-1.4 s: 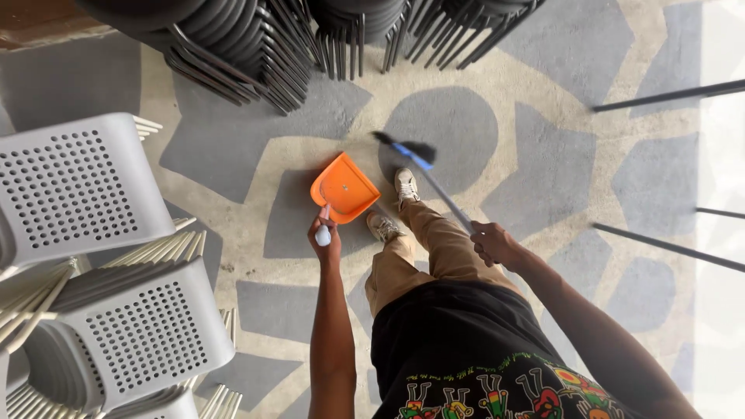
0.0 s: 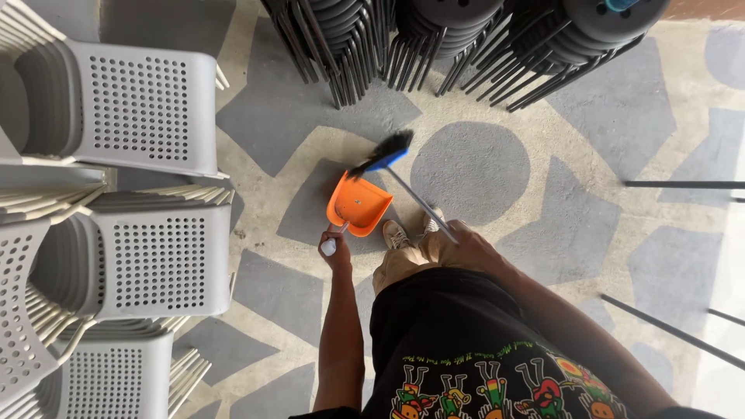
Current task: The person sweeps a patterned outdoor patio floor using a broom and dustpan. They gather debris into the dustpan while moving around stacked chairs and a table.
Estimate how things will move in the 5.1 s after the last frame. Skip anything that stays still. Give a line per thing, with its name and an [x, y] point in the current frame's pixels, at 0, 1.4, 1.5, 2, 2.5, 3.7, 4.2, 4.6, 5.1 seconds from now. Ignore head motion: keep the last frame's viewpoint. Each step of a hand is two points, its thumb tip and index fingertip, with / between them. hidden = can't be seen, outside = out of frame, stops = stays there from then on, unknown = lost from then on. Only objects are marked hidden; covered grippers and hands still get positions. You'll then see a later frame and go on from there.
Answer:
orange long-handled dustpan: [359, 205] [379, 177] [378, 179] [376, 182] [371, 189] [340, 220] [322, 222] [308, 196] [292, 147]
blue broom with black bristles: [406, 189] [412, 137] [414, 136] [460, 158] [441, 189] [408, 226] [373, 196] [311, 127] [323, 85]
left hand: [340, 233]/[342, 238] [344, 228]/[344, 232] [344, 229]/[343, 232] [342, 224]/[342, 228] [350, 219]/[351, 223] [324, 251]/[325, 253] [308, 276]/[304, 283] [296, 249]/[291, 253] [270, 209]/[264, 213]
right hand: [447, 249]/[444, 221] [474, 210]/[459, 191] [472, 213]/[459, 194] [527, 241]/[516, 221] [482, 239]/[472, 228] [473, 259]/[470, 255] [457, 240]/[447, 227] [384, 179]/[380, 164] [373, 154]/[369, 133]

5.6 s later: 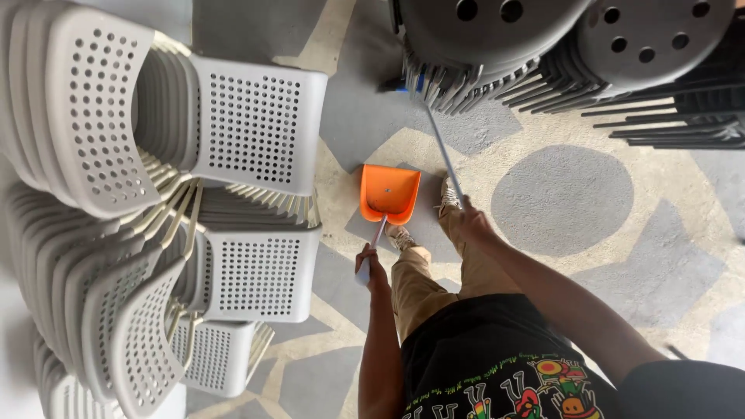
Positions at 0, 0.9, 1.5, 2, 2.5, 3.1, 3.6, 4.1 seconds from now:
orange long-handled dustpan: [388, 194] [347, 241] [350, 239] [348, 242] [342, 242] [350, 229] [356, 231] [373, 224]
blue broom with black bristles: [436, 133] [364, 187] [397, 259] [440, 223] [408, 256] [491, 222] [431, 248] [476, 243]
left hand: [371, 252]/[372, 254] [364, 271]/[364, 270] [366, 263]/[368, 261] [336, 274]/[338, 268] [332, 273]/[335, 261] [340, 259]/[340, 248] [345, 257]/[346, 247] [350, 259]/[350, 263]
right hand: [461, 216]/[463, 197] [422, 260]/[420, 236] [460, 320]/[458, 300] [491, 310]/[492, 288] [465, 312]/[467, 296] [534, 308]/[534, 291] [468, 308]/[472, 297] [518, 337]/[515, 320]

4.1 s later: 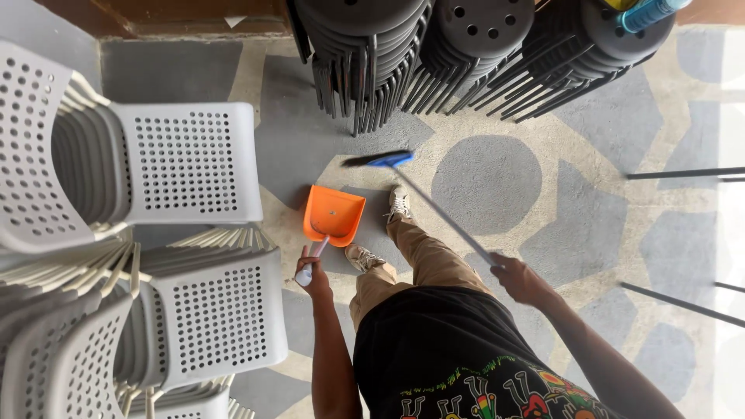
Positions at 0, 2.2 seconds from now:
orange long-handled dustpan: [332, 216] [371, 233]
blue broom with black bristles: [427, 200] [477, 204]
left hand: [318, 258]/[319, 261] [371, 259]/[372, 265]

